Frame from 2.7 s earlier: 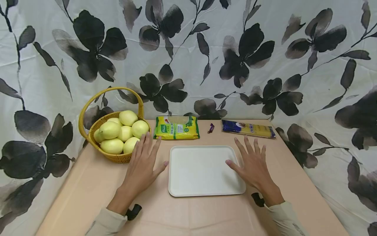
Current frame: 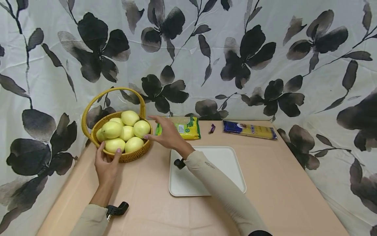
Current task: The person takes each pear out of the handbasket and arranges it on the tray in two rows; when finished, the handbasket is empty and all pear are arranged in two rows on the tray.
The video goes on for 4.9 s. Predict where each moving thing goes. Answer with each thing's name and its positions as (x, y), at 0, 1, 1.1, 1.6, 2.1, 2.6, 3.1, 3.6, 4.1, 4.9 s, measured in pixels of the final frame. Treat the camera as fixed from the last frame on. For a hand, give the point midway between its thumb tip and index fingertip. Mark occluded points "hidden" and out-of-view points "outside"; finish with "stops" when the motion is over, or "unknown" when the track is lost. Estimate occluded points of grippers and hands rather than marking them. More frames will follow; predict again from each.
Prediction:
pale yellow pear: (142, 129) (141, 129) (141, 129) (141, 129) (140, 129) (141, 130) (143, 126) (155, 129) (171, 144) (176, 151)
right hand: (144, 126) (137, 126) (137, 125) (137, 126) (136, 128) (136, 128) (140, 124) (155, 126) (170, 140) (176, 146)

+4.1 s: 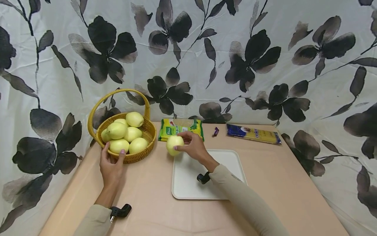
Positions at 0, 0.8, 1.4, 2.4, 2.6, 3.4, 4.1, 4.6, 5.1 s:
pale yellow pear: (176, 146) (181, 153) (184, 152) (210, 156) stops
right hand: (174, 141) (180, 148) (183, 147) (158, 135) (151, 135) (138, 139) (134, 143) (133, 146) (133, 141)

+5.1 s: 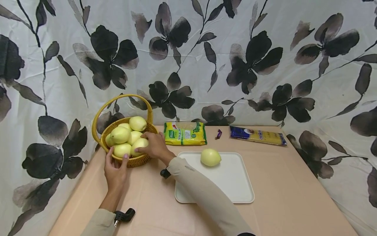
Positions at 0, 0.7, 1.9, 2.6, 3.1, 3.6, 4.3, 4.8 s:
pale yellow pear: (140, 147) (149, 138) (179, 152) (183, 157) stops
right hand: (136, 144) (145, 135) (175, 150) (179, 154) (182, 151) (167, 139) (142, 132) (127, 130)

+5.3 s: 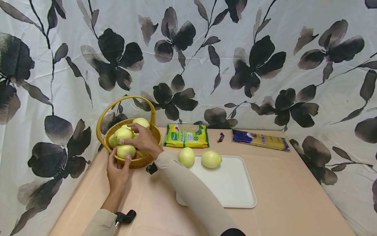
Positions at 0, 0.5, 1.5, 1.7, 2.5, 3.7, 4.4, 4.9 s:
pale yellow pear: (124, 136) (123, 136) (129, 136) (133, 137) (161, 139) (208, 152) (230, 160) (227, 163)
right hand: (121, 133) (118, 134) (123, 135) (128, 136) (157, 139) (206, 152) (228, 160) (227, 164)

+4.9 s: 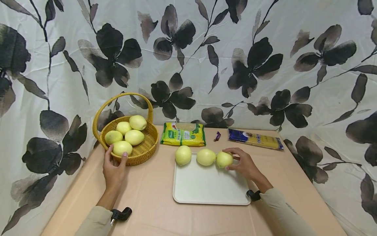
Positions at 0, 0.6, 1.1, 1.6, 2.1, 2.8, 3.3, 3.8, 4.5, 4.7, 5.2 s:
pale yellow pear: (224, 160) (226, 159) (221, 159) (217, 158) (218, 158) stops
right hand: (224, 161) (226, 157) (220, 158) (216, 158) (218, 158) (222, 156) (222, 154) (216, 144) (185, 133) (175, 132) (150, 133)

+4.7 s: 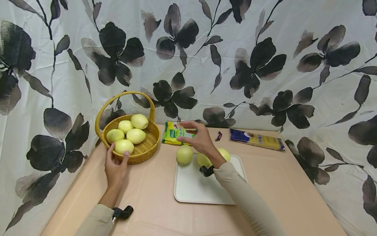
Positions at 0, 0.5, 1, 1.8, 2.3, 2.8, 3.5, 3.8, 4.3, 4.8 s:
right hand: (177, 131) (152, 132) (132, 137) (120, 143) (118, 145) (118, 146) (120, 143) (122, 141) (124, 142) (120, 145)

